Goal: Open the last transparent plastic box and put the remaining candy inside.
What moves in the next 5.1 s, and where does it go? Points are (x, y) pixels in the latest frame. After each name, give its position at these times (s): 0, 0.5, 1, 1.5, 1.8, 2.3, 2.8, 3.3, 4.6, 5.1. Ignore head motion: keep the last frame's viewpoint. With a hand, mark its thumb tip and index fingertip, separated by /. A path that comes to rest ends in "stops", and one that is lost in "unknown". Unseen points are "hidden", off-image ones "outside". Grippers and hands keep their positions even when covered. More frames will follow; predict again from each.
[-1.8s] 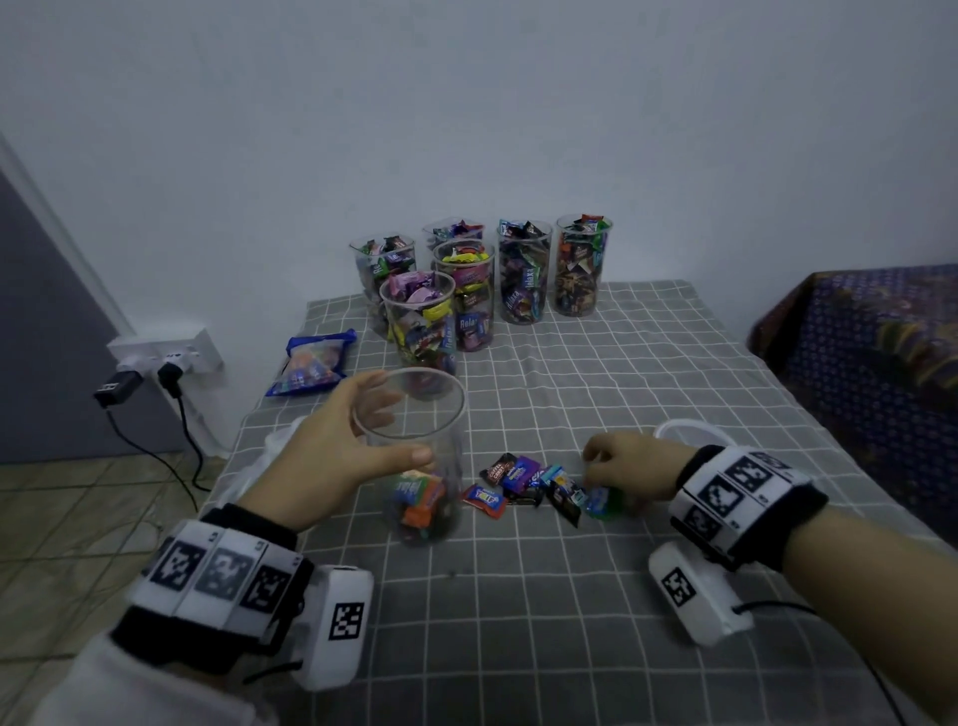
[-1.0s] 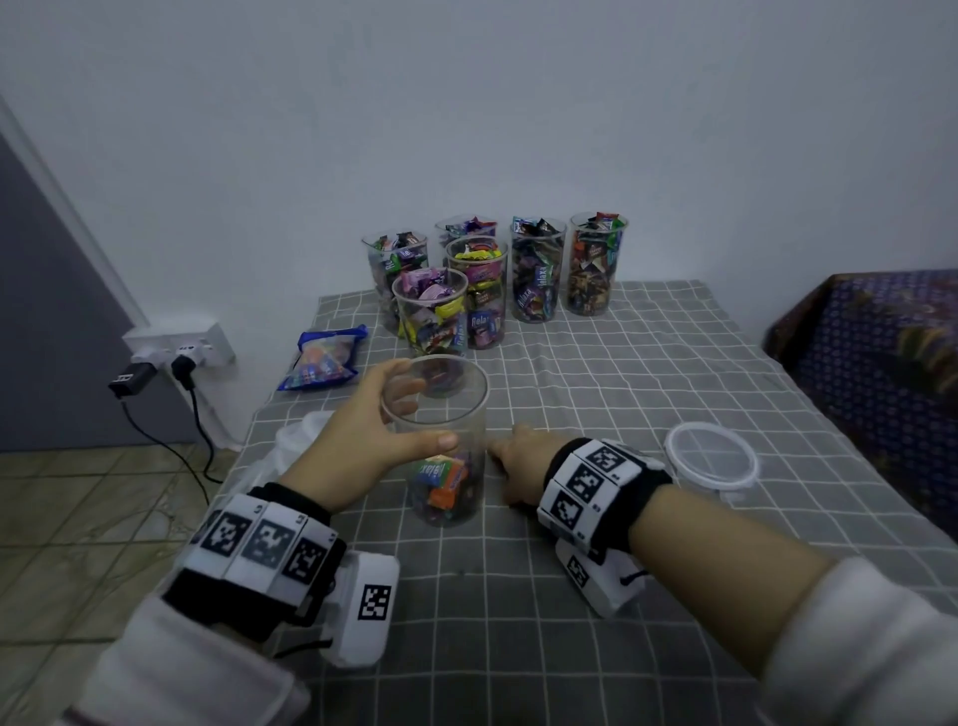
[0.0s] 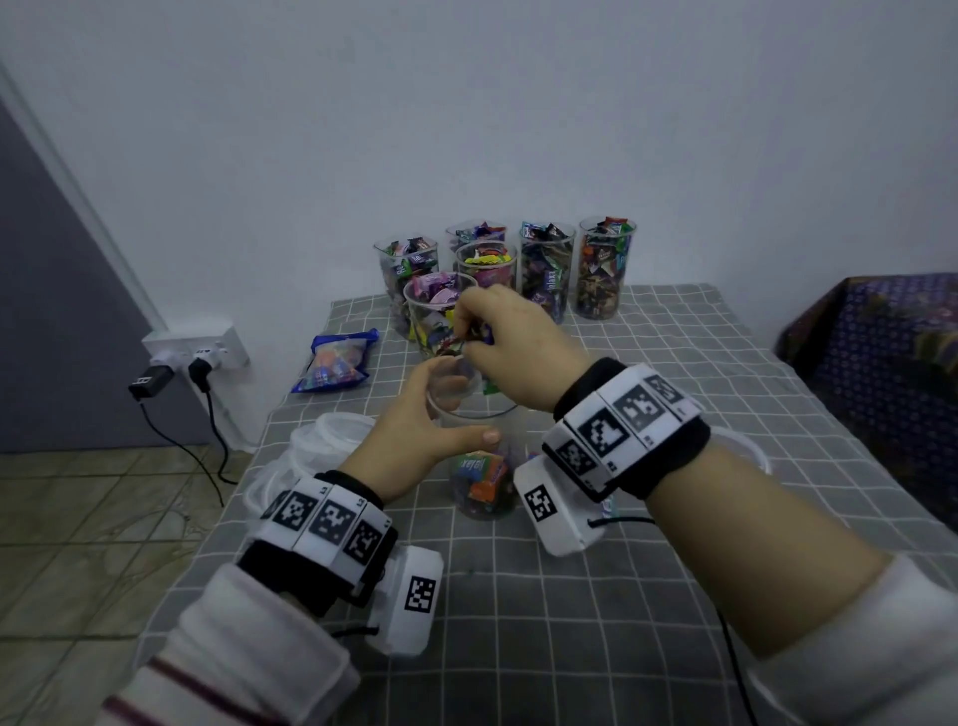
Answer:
clear plastic box with mixed candy: (481, 436) (481, 436) (481, 435) (480, 435) (480, 436) (480, 439) (480, 439) (473, 444) (496, 367) (501, 350)
blue zip candy bag: (337, 362) (337, 362) (337, 362) (337, 362) (337, 362) (337, 362) (337, 362) (337, 362) (337, 362) (347, 337)
handful of colorful wrapped candies: (477, 341) (485, 478) (485, 477) (485, 476) (483, 476) (485, 477) (485, 479) (481, 482) hidden hidden
small bunch of dark wrapped candies: (558, 491) (558, 491) (558, 491) (542, 510) (540, 510) (555, 527) (555, 370) (452, 376) hidden hidden
left hand: (504, 433)/(467, 359) (503, 436)/(465, 358) (499, 436)/(464, 357) (503, 440)/(466, 364) (497, 436)/(464, 360) (497, 438)/(464, 359) (499, 436)/(464, 362) (504, 439)/(465, 360) (383, 316)/(349, 325) unknown
right hand: (469, 338)/(458, 330) (520, 323)/(519, 332) (570, 538)/(559, 466) (538, 524)/(512, 461) (543, 528)/(520, 481) (556, 509)/(541, 515) (570, 352)/(561, 354) (469, 357)/(451, 351) (468, 373)/(514, 309) (469, 380)/(511, 310)

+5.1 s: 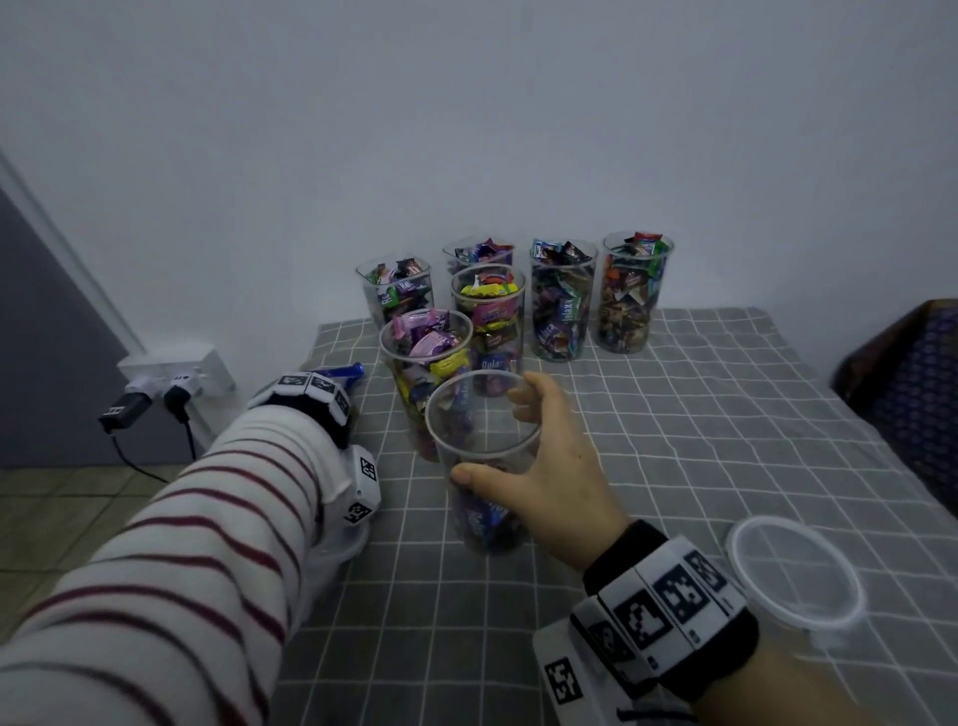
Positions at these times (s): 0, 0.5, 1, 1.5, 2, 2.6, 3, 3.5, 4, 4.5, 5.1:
clear plastic box with mixed candy: (486, 461) (485, 466) (479, 530) (480, 649) stops
blue zip candy bag: (312, 390) (324, 362) (315, 340) (373, 430) (381, 612) (392, 708) (386, 717) (386, 707) (390, 725) (396, 713) (300, 656)
right hand: (452, 470)/(513, 367) (450, 466)/(510, 369) (452, 492)/(517, 387) (504, 573)/(535, 413) (392, 483)/(400, 546) (376, 610)/(398, 635) (398, 624)/(400, 656) (420, 607)/(416, 648) (414, 589)/(439, 632) (433, 579)/(455, 619) (392, 569)/(428, 648)

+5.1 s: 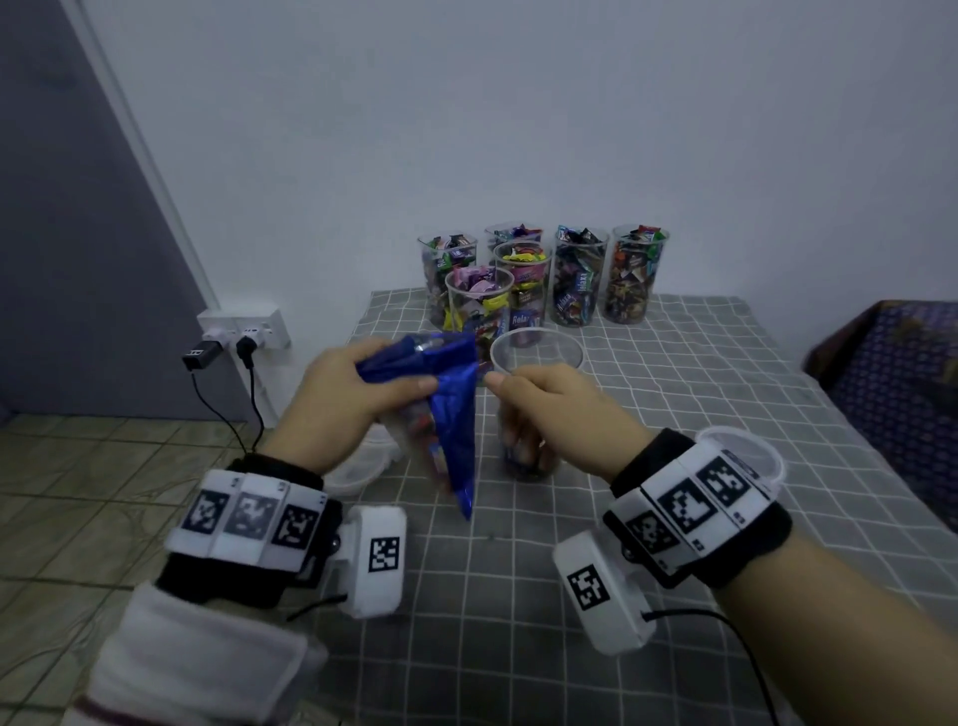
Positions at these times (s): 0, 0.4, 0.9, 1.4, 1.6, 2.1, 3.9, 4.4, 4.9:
blue zip candy bag: (434, 407) (496, 243) (603, 282) (577, 296) (565, 298) (556, 285) (791, 294) outside outside
left hand: (430, 386)/(431, 358) (486, 217)/(466, 204) (570, 315)/(557, 283) (554, 338)/(522, 283) (561, 343)/(535, 291) (550, 335)/(528, 282) (665, 422)/(669, 434) (838, 618)/(798, 559) (846, 613)/(795, 546)
right hand: (484, 370)/(502, 416) (510, 298)/(465, 344) (603, 274)/(594, 270) (565, 293)/(604, 269) (555, 301)/(593, 264) (540, 288)/(592, 231) (794, 349)/(802, 374) outside outside

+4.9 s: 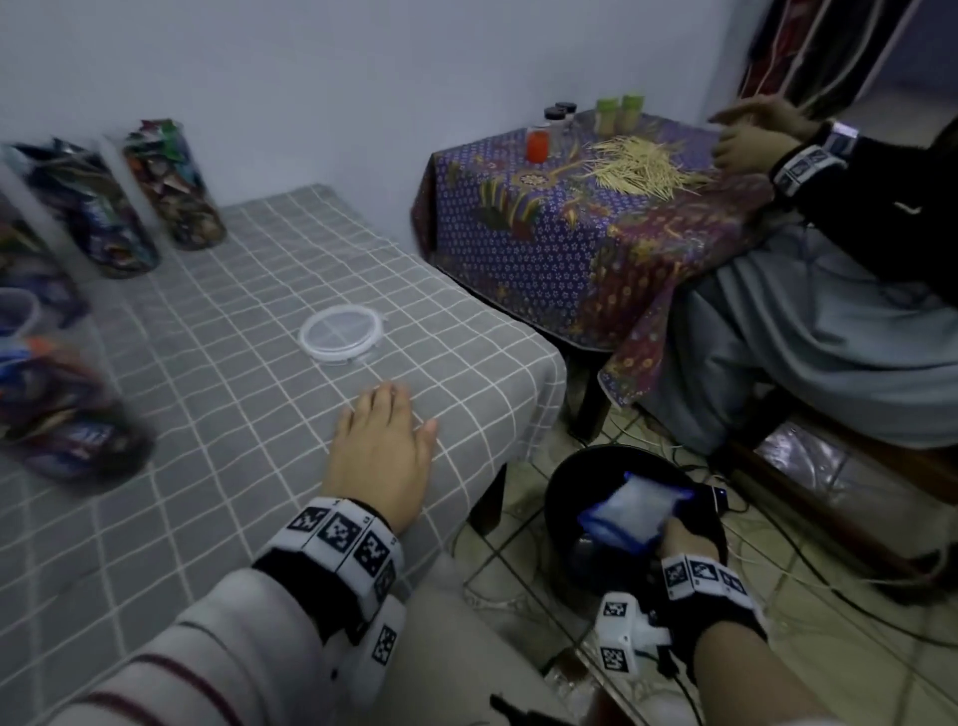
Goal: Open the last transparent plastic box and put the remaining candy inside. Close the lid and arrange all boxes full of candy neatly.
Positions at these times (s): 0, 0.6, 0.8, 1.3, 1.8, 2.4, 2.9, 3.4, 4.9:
clear plastic box with mixed candy: (52, 401) (52, 401) (52, 401) (52, 401) (52, 401) (52, 401) (52, 401) (16, 404) (99, 338)
round clear plastic lid: (341, 331) (341, 331) (341, 331) (331, 334) (224, 277) outside outside outside (42, 267)
blue zip candy bag: (635, 513) (557, 552) (557, 552) (557, 552) hidden hidden hidden hidden hidden
left hand: (431, 409)/(400, 380) (382, 418)/(355, 379) (354, 433)/(322, 392) (307, 449)/(287, 399) (297, 453)/(258, 414) (183, 510)/(139, 465) (159, 500)/(74, 475) (57, 397)/outside outside
right hand: (669, 520)/(667, 534) (546, 318)/(541, 333) (390, 280)/(408, 292) (326, 368)/(299, 321) (199, 319)/(192, 234) outside outside outside (23, 319)/(79, 226)

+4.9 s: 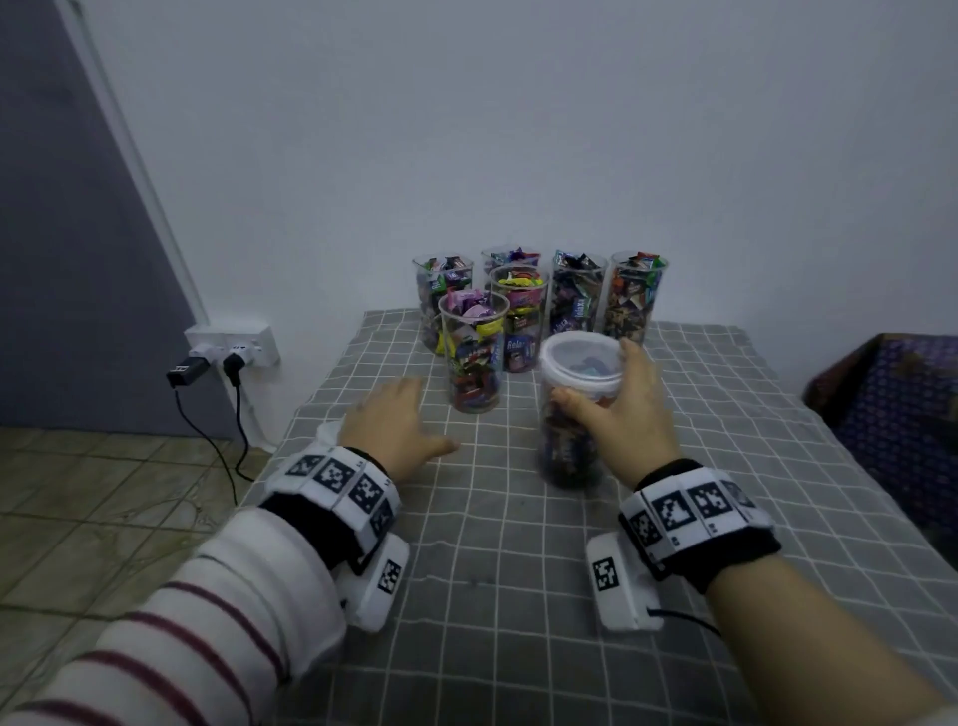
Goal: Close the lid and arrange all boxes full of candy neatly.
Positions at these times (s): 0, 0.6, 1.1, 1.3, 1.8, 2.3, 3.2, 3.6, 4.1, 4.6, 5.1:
clear plastic box with mixed candy: (576, 415) (704, 366) (708, 350) (712, 348) (721, 342) stops
clear box topped with pink candy: (473, 350) (473, 350) (473, 350) (473, 350) (468, 346) (479, 367) (525, 447) (531, 451) (523, 449) stops
round clear plastic lid: (584, 359) (722, 316) (728, 304) stops
round clear plastic lid: hidden (388, 434) (386, 431) (386, 430) (384, 431) (383, 431) (534, 373) (541, 383) (526, 388) stops
left hand: (462, 435)/(426, 367) (418, 448)/(370, 398) (417, 449)/(371, 403) (414, 446)/(367, 402) (415, 446)/(368, 402) (416, 445)/(367, 401) (579, 397)/(522, 343) (581, 410)/(521, 344) (531, 403)/(523, 366) (476, 361)/(514, 361) (465, 361)/(511, 367)
right hand: (558, 389)/(612, 338) (695, 341)/(752, 316) (702, 326)/(766, 296) (656, 305)/(711, 263) (442, 336)/(515, 293) (458, 359)/(507, 324) (510, 460)/(541, 386) (598, 386)/(594, 359) (532, 380)/(558, 346) (533, 379)/(556, 350) (492, 417)/(551, 354)

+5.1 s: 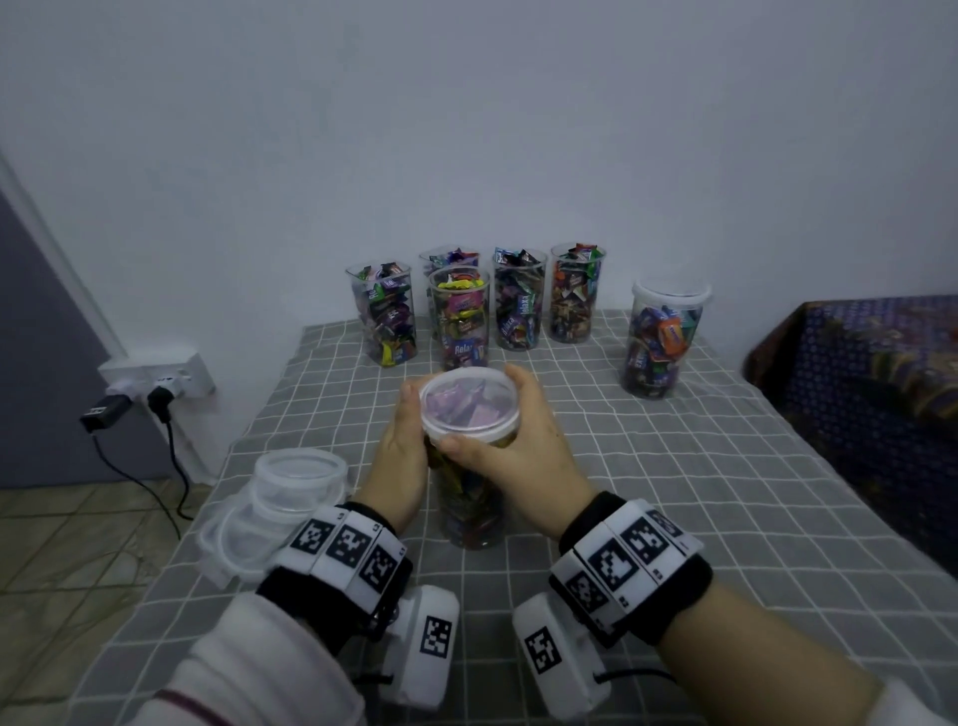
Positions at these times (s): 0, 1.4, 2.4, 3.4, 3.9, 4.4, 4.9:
clear box topped with pink candy: (470, 464) (652, 378) (650, 381) (659, 383) stops
clear box topped with yellow candy: (461, 319) (461, 322) (504, 365) (521, 435) stops
round clear plastic lid: (469, 403) (664, 326) stops
round clear plastic lid: (299, 475) (299, 475) (299, 475) (299, 475) (307, 472) (337, 435) (524, 375)
left hand: (402, 379)/(454, 378) (476, 316)/(407, 293) (522, 369)/(489, 343) (541, 461)/(502, 408) (333, 480)/(274, 450) (381, 439)/(330, 436) (557, 405)/(510, 359)
right hand: (432, 440)/(494, 360) (624, 340)/(697, 310) (628, 342)/(705, 310) (488, 408)/(538, 354) (487, 410)/(540, 355) (488, 430)/(537, 366) (487, 434)/(531, 369)

